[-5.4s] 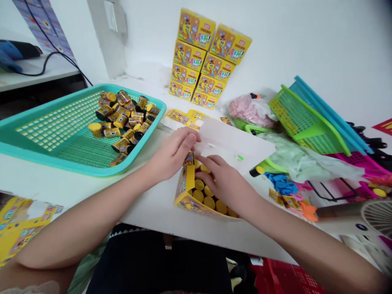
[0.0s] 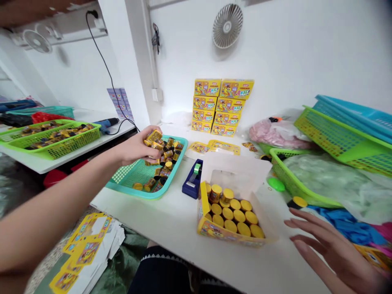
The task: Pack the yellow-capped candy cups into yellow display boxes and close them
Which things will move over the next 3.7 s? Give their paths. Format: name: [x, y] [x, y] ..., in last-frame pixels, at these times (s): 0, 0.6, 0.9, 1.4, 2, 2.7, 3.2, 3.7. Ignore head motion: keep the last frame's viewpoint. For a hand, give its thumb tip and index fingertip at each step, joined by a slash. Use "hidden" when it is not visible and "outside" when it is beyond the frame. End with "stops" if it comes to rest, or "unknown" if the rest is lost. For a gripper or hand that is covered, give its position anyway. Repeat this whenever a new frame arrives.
bunch of yellow-capped candy cups: [154, 145] [224, 183] [210, 175] [213, 184] [212, 184] [225, 195] [229, 194] [242, 197]
yellow-capped candy cup: hidden [234, 199] [246, 198] [248, 197] [245, 194] hidden hidden hidden
yellow-capped candy cup: hidden [238, 171] [221, 165] [225, 175] [263, 186] hidden hidden hidden
left hand: [161, 159]/[162, 137] [219, 206]/[227, 162] [210, 191]/[214, 156] [208, 205]/[217, 165] [209, 198]/[220, 166] [235, 221]/[227, 164] [237, 206]/[243, 177] [248, 208]/[261, 177]

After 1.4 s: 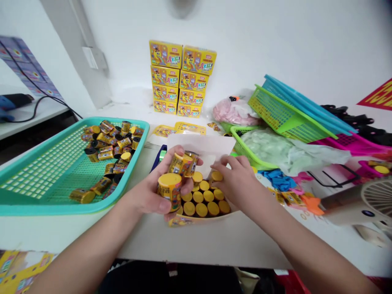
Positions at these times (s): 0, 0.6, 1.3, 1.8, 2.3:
bunch of yellow-capped candy cups: [176, 178] [176, 178] [193, 187] [197, 183] [211, 183]
yellow-capped candy cup: [190, 163] [232, 167] hidden hidden hidden
left hand: [171, 210]/[180, 152] [171, 199]/[184, 152] [205, 213]/[192, 149] [206, 194]/[211, 160] [217, 192]/[229, 158]
right hand: [215, 178]/[212, 169] [227, 169]/[223, 147] [210, 177]/[199, 157] [232, 190]/[219, 176] [216, 191]/[209, 170]

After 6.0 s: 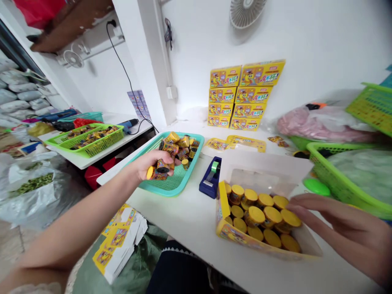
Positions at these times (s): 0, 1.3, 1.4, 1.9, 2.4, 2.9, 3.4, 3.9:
bunch of yellow-capped candy cups: [160, 169] [206, 185] [204, 185] [194, 199] [193, 202] [187, 199] [195, 204] [209, 208]
yellow-capped candy cup: hidden hidden hidden [245, 225] [256, 194] [234, 209] hidden hidden
left hand: [172, 163]/[177, 163] [209, 180]/[220, 160] [204, 181]/[217, 161] [192, 195]/[203, 173] [192, 195]/[203, 177] [184, 191]/[194, 173] [194, 198]/[205, 179] [212, 208]/[226, 182]
right hand: [288, 207]/[288, 208] [241, 204]/[237, 200] [243, 205]/[239, 202] [258, 230]/[243, 223] [255, 208]/[249, 184] [233, 216]/[228, 203] [237, 205]/[236, 199] [242, 198]/[241, 189]

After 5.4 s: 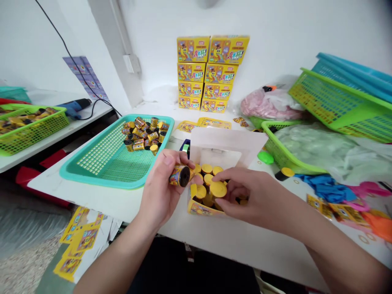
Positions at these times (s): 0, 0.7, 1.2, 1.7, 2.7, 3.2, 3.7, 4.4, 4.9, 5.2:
yellow display box: [218, 189] [218, 189] [218, 189] [218, 189] [218, 189] [218, 189] [218, 189] [225, 190] [254, 187] [244, 184]
yellow-capped candy cup: hidden [258, 177] [259, 194] [250, 200] [246, 200] hidden hidden hidden hidden hidden
yellow-capped candy cup: hidden [208, 180] [224, 197] [224, 184] hidden hidden hidden hidden hidden hidden
yellow-capped candy cup: hidden [175, 186] [175, 186] [175, 186] [174, 182] [244, 191] [268, 199] [255, 202] hidden hidden
left hand: [177, 155]/[180, 165] [213, 187]/[211, 168] [237, 205]/[247, 196] [230, 192]/[229, 174] [173, 185]/[176, 179] [239, 200]/[244, 176] [241, 212]/[243, 205] [203, 208]/[193, 175] [232, 201]/[226, 170] [225, 197]/[221, 174]
right hand: [219, 199]/[211, 190] [252, 189]/[254, 169] [258, 206]/[249, 185] [248, 207]/[241, 194] [230, 202]/[223, 185] [248, 203]/[237, 171] [272, 205]/[260, 185] [253, 220]/[261, 175] [280, 218]/[293, 187] [272, 218]/[277, 191]

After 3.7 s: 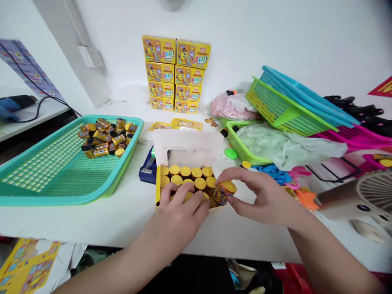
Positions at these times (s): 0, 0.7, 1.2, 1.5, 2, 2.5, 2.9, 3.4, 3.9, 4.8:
yellow display box: [187, 185] [191, 189] [217, 182] [210, 180] [206, 182] [210, 185] [211, 182] [212, 182] stops
left hand: [205, 208]/[207, 201] [171, 210]/[158, 178] [199, 199]/[191, 169] [193, 195]/[188, 174] [193, 197]/[185, 175] [194, 205]/[199, 183] [200, 198]/[203, 182] [204, 196]/[206, 184] [207, 199]/[207, 188] [199, 198]/[202, 196]
right hand: [228, 197]/[218, 181] [217, 213]/[222, 171] [239, 207]/[248, 178] [233, 208]/[237, 183] [232, 212]/[236, 184] [233, 219]/[236, 190] [233, 203]/[233, 185] [241, 199]/[238, 187] [232, 207]/[234, 190] [231, 200]/[233, 194]

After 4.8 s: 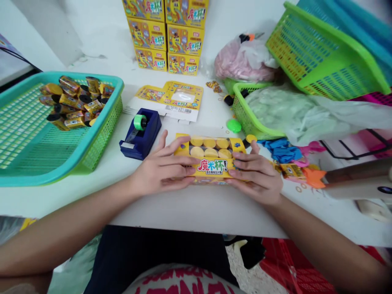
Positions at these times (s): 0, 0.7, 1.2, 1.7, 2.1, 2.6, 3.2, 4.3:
dark blue tape dispenser: [141, 134] [141, 134] [142, 133] [147, 136] [151, 138] stops
strip of clear tape: hidden hidden [130, 135] [128, 142] [125, 148] [125, 152] [210, 221] [211, 176]
left hand: [190, 178]/[193, 175] [141, 148]/[127, 139] [142, 148]/[127, 138] unknown
right hand: [227, 178]/[230, 174] [229, 175]/[234, 172] [229, 176]/[234, 172] [229, 176]/[236, 172] [231, 178]/[236, 172] [231, 176]/[235, 173] [208, 215]/[207, 216] [224, 169]/[221, 167]

